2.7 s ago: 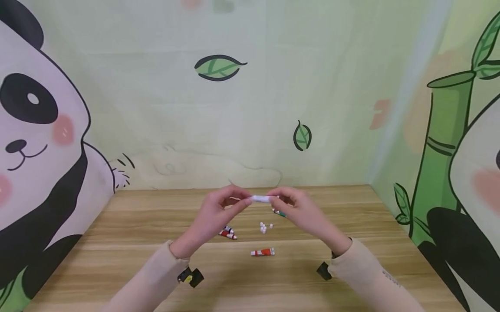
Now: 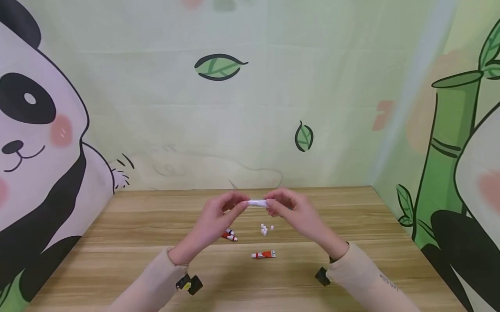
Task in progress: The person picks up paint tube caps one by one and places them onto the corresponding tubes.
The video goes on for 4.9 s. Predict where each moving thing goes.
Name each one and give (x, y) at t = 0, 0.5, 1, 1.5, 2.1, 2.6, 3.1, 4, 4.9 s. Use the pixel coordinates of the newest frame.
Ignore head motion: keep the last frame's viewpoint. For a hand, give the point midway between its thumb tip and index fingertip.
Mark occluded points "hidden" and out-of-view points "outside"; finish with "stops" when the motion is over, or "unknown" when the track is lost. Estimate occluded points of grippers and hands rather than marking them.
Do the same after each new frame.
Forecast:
white paint tube: (259, 203) (258, 202) (261, 204) (257, 205) (261, 205) (262, 214) (263, 238) (266, 257) (265, 261)
left hand: (248, 199) (248, 199) (249, 199) (246, 201) (247, 204) (247, 212) (249, 233) (251, 251) (250, 254)
right hand: (261, 199) (262, 199) (263, 199) (260, 202) (266, 200) (268, 212) (269, 233) (270, 249) (269, 252)

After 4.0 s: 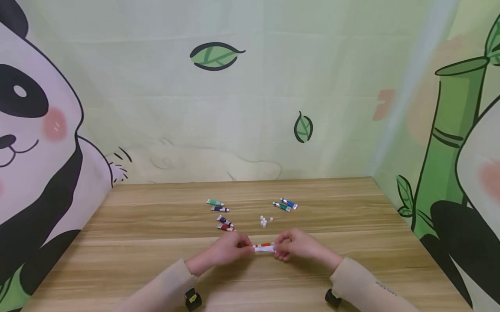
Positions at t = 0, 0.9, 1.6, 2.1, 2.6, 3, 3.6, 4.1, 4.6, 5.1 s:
left hand: (250, 244) (250, 246) (248, 244) (248, 244) (246, 241) (240, 227) (242, 224) (242, 226) stops
right hand: (270, 242) (268, 245) (269, 245) (269, 243) (272, 241) (277, 227) (278, 206) stops

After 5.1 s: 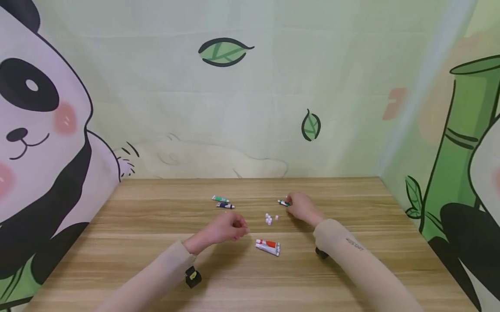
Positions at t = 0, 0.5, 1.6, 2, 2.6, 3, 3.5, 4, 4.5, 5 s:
dark green paint tube: (284, 203) (285, 204) (296, 210) (297, 210) (297, 210) (297, 210) (296, 210) (302, 187) (305, 178) (307, 170)
small white tube cap: (277, 217) (277, 217) hidden hidden (278, 217) (278, 216) (274, 199) (263, 172) (256, 160) (244, 147)
left hand: (245, 226) (246, 224) (276, 209) (278, 209) (275, 211) (275, 211) (271, 195) (260, 171) (254, 159) (244, 148)
right hand: (282, 203) (282, 203) (293, 210) (293, 209) (294, 209) (294, 209) (293, 208) (297, 188) (300, 179) (302, 173)

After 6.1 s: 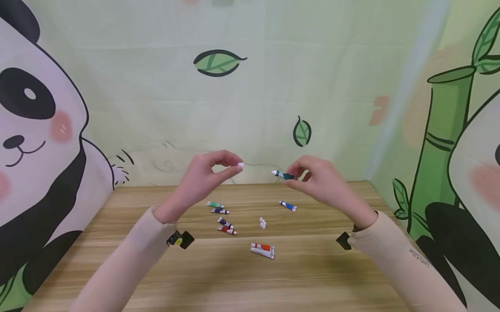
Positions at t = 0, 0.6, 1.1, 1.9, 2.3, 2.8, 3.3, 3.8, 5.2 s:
dark green paint tube: (284, 175) (275, 179) (272, 181) (269, 183) (268, 182) (267, 183) (265, 187) stops
small white tube cap: (241, 165) (252, 174) (259, 179) (259, 180) (257, 179) (256, 180) (255, 185) stops
left hand: (240, 167) (251, 174) (257, 178) (257, 179) (256, 179) (253, 177) (252, 184) (256, 184) (254, 188)
right hand: (281, 179) (273, 183) (271, 185) (269, 187) (269, 186) (268, 187) (266, 190) stops

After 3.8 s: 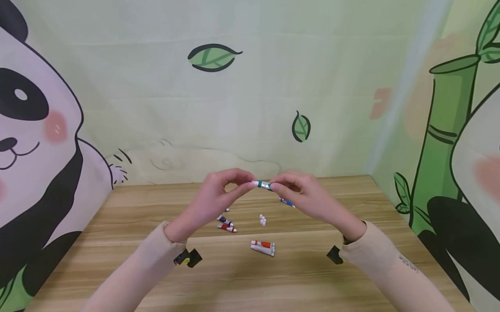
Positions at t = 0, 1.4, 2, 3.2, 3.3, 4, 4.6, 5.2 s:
dark green paint tube: (266, 185) (265, 189) (264, 186) (263, 187) (263, 189) (263, 191) (260, 191) (263, 200)
small white tube cap: (255, 183) (254, 186) (253, 185) (250, 187) (251, 188) (252, 190) (249, 189) (251, 197)
left hand: (253, 182) (251, 187) (251, 186) (251, 186) (251, 187) (252, 189) (250, 188) (250, 196)

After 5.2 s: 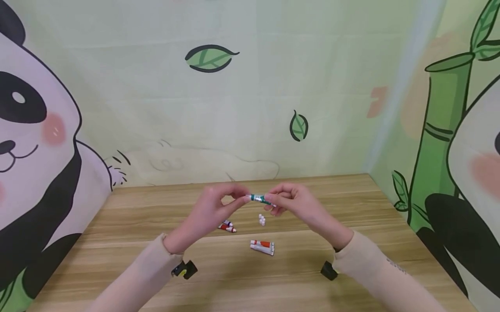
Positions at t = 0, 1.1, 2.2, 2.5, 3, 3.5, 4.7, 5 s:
dark green paint tube: (261, 199) (264, 234) (262, 258) stops
small white tube cap: (249, 197) (252, 231) (251, 255) stops
left hand: (248, 195) (251, 226) (249, 247) (250, 248) (250, 246) (249, 245) (249, 244) (246, 230)
right hand: (262, 196) (269, 228) (267, 251) (267, 252) (266, 248) (267, 247) (267, 243) (269, 231)

